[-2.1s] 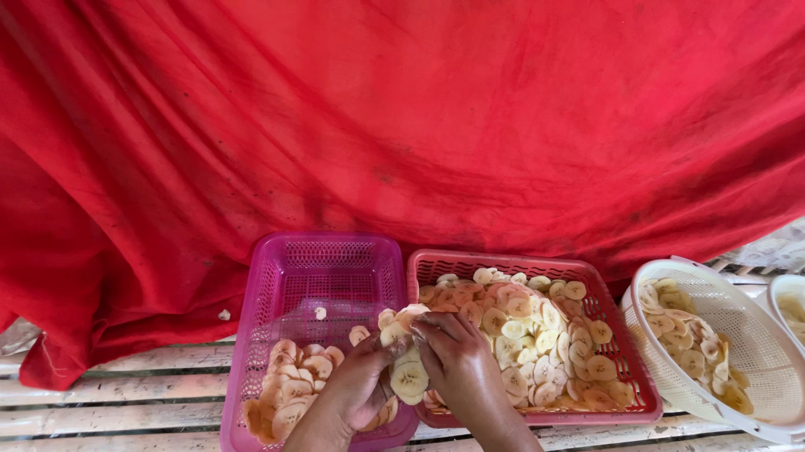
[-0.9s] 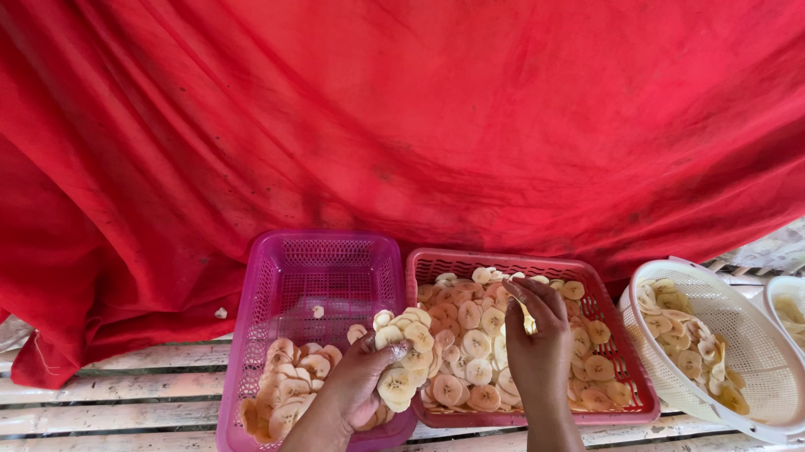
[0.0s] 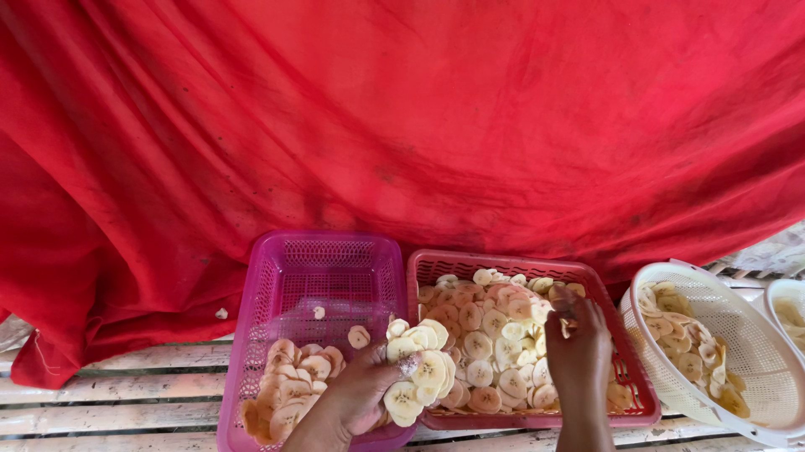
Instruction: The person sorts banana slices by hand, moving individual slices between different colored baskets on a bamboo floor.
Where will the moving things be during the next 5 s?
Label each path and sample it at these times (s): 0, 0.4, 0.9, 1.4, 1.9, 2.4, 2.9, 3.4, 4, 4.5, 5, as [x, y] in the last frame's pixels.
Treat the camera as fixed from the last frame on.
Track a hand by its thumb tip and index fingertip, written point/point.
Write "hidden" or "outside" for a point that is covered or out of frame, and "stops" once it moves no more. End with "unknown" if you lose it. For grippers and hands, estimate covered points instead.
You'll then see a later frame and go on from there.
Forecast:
large bunch of banana slices: [420, 367] [420, 370] [409, 353] [411, 358] [406, 355] [404, 355] [406, 353] [402, 353] [390, 346] [388, 335] [397, 328]
left hand: [414, 360]/[425, 343] [417, 363]/[425, 348] [398, 353]/[407, 334] [409, 361]/[416, 341] [408, 355]/[416, 336] [404, 355]/[411, 338] [408, 356]/[416, 337] [410, 358]/[415, 337] [389, 341]/[402, 331] [378, 335]/[405, 321] [389, 332]/[408, 320]
right hand: [548, 312]/[555, 287] [457, 340]/[451, 318] [462, 346]/[461, 322] [451, 348]/[442, 327] [440, 371]/[448, 337] [432, 378]/[440, 361] [458, 349]/[457, 333] [487, 335]/[487, 319] [476, 333]/[469, 309] [405, 387]/[400, 359] [449, 343]/[440, 323]

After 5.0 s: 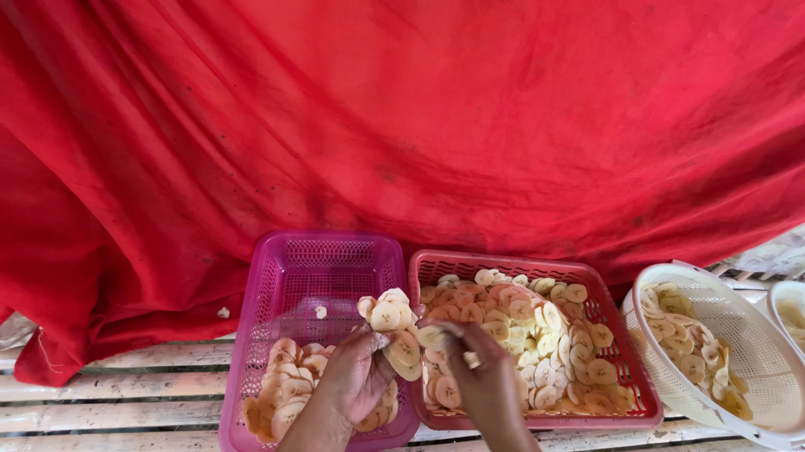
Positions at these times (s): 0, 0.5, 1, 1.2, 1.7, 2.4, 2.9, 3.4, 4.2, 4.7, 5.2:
large bunch of banana slices: [394, 326] [416, 293] [424, 301] [426, 301] [435, 302] [457, 317] [454, 314] [454, 309] [450, 320] [449, 326] [447, 340]
left hand: [386, 330]/[405, 318] [421, 304]/[426, 271] [438, 314]/[436, 287] [443, 315]/[438, 290] [435, 316]/[447, 291] [457, 344]/[468, 305] [453, 322]/[463, 306] [458, 336]/[469, 309] [450, 341]/[460, 318] [446, 321]/[462, 309] [446, 321]/[461, 319]
right hand: [446, 341]/[437, 321] [449, 342]/[456, 316] [492, 331]/[495, 315] [517, 320]/[518, 303] [515, 318]/[512, 300] [456, 328]/[468, 299] [525, 315]/[520, 298] [470, 322]/[478, 287] [460, 335]/[471, 320] [497, 318]/[500, 295] [472, 332]/[478, 323]

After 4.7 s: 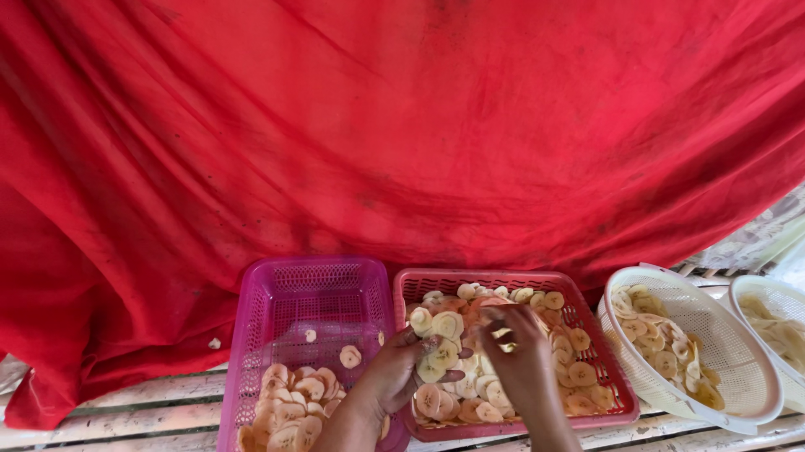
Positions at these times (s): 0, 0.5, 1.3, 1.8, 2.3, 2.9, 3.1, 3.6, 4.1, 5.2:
large bunch of banana slices: [438, 342] [436, 355] [442, 354] [439, 357] [438, 357] [442, 361] [439, 356] [448, 365] [453, 372] [445, 352]
left hand: [434, 336]/[449, 325] [434, 337]/[449, 334] [445, 353]/[454, 342] [443, 348]/[456, 341] [440, 347]/[455, 340] [442, 351]/[451, 343] [445, 352]/[458, 343] [447, 351]/[461, 350] [457, 353]/[466, 358] [428, 351]/[445, 321]
right hand: [481, 331]/[482, 309] [459, 346]/[465, 338] [466, 340]/[466, 325] [524, 315]/[520, 298] [542, 319]/[540, 304] [507, 314]/[506, 296] [443, 345]/[438, 316] [455, 340]/[452, 317] [488, 321]/[483, 311] [500, 335]/[499, 326]

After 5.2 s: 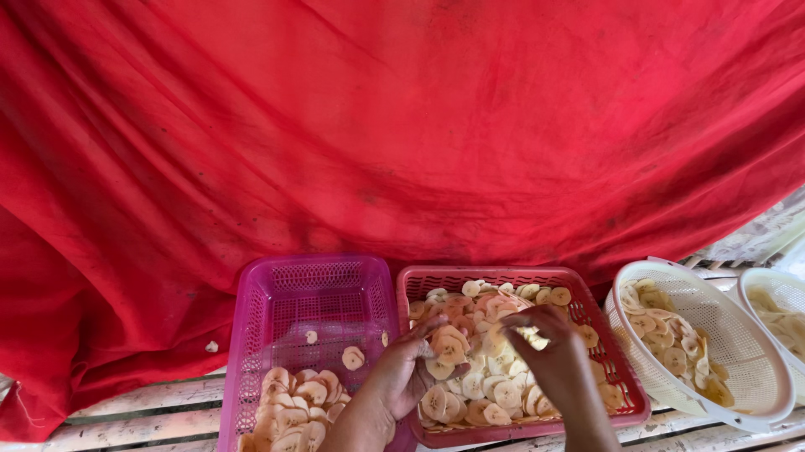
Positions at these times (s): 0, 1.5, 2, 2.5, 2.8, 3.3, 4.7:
large bunch of banana slices: [448, 349] [446, 340] [446, 331] [439, 319] [452, 333] [460, 339] hidden
left hand: [431, 348]/[447, 317] [430, 339]/[442, 306] [431, 340]/[435, 298] [419, 328]/[429, 297] [434, 337]/[443, 312] [443, 342]/[442, 315] [343, 349]/[342, 349]
right hand: [505, 332]/[503, 322] [447, 366]/[455, 337] [461, 354]/[467, 335] [487, 349]/[485, 337] [470, 344]/[473, 330] [479, 349]/[478, 334] [454, 350]/[451, 340]

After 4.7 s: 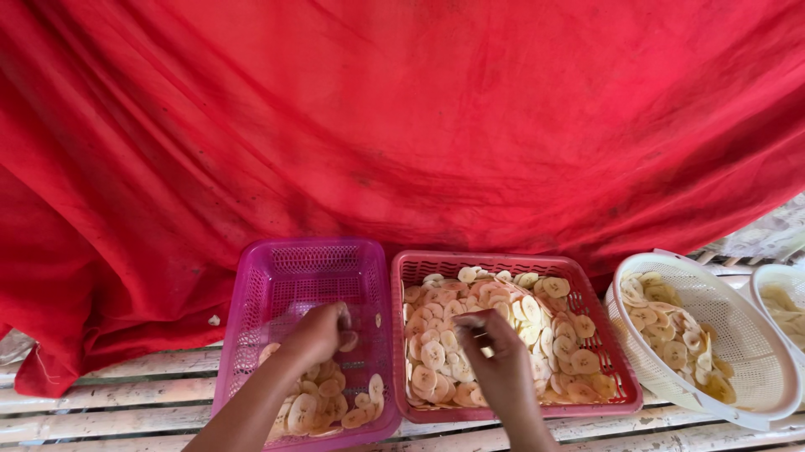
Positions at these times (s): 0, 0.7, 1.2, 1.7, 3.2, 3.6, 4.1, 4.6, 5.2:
round banana slice: [347, 340] [426, 337] [441, 348] [438, 347] hidden hidden hidden hidden hidden
small stack of banana slices: [370, 397] hidden hidden hidden [370, 401] [369, 408] [405, 318] [447, 324] [452, 318]
left hand: [350, 329]/[350, 330] [411, 339]/[411, 330] [424, 343]/[426, 340] [425, 342]/[425, 335] [386, 416]/[380, 413] [368, 431]/[375, 404] [388, 317]/[402, 308] [437, 329]/[444, 312] [445, 329]/[442, 304]
right hand: [459, 334]/[457, 324] [472, 330]/[463, 314] [443, 354]/[444, 333] [447, 354]/[458, 336] [427, 369]/[425, 347] [424, 367]/[421, 349] [420, 346]/[425, 314] [454, 342]/[457, 311] [485, 323]/[480, 312]

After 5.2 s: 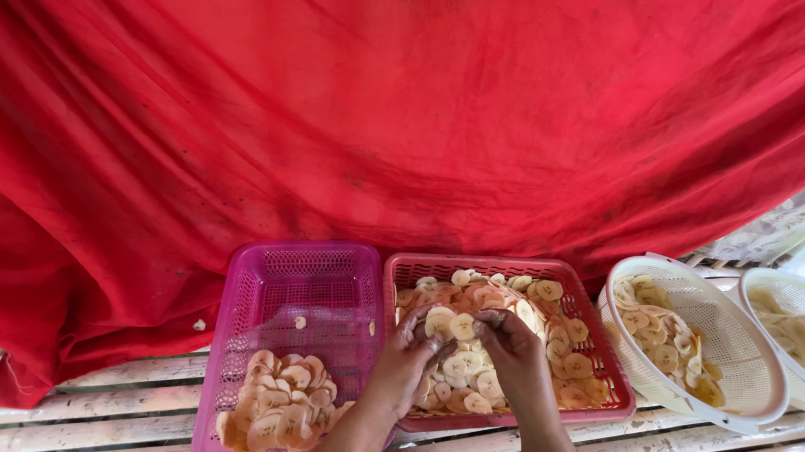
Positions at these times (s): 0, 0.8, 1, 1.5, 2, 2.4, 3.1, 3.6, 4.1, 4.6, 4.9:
small stack of banana slices: [447, 324] [467, 327] hidden hidden hidden hidden hidden hidden hidden hidden hidden
handful of banana slices: [264, 369] [264, 369] [264, 369] [272, 377] [285, 380] [287, 381] [391, 332] [439, 327] [439, 324] [440, 331] [444, 336]
left hand: [439, 336]/[436, 309] [459, 361]/[458, 343] [429, 341]/[430, 333] [263, 382]/[265, 363] [263, 407]/[279, 381] [273, 405]/[295, 378] [388, 329]/[392, 311] [419, 314]/[439, 305] [430, 343]/[438, 301] [439, 337]/[444, 312] [446, 338]/[449, 320]
right hand: [480, 329]/[475, 318] [504, 322]/[505, 312] [507, 327]/[508, 312] [482, 332]/[479, 319] [479, 332]/[477, 322] [478, 332]/[476, 321] [440, 329]/[442, 312] [508, 306]/[511, 290] [446, 350]/[446, 321] [503, 320]/[498, 301] [494, 319]/[491, 303]

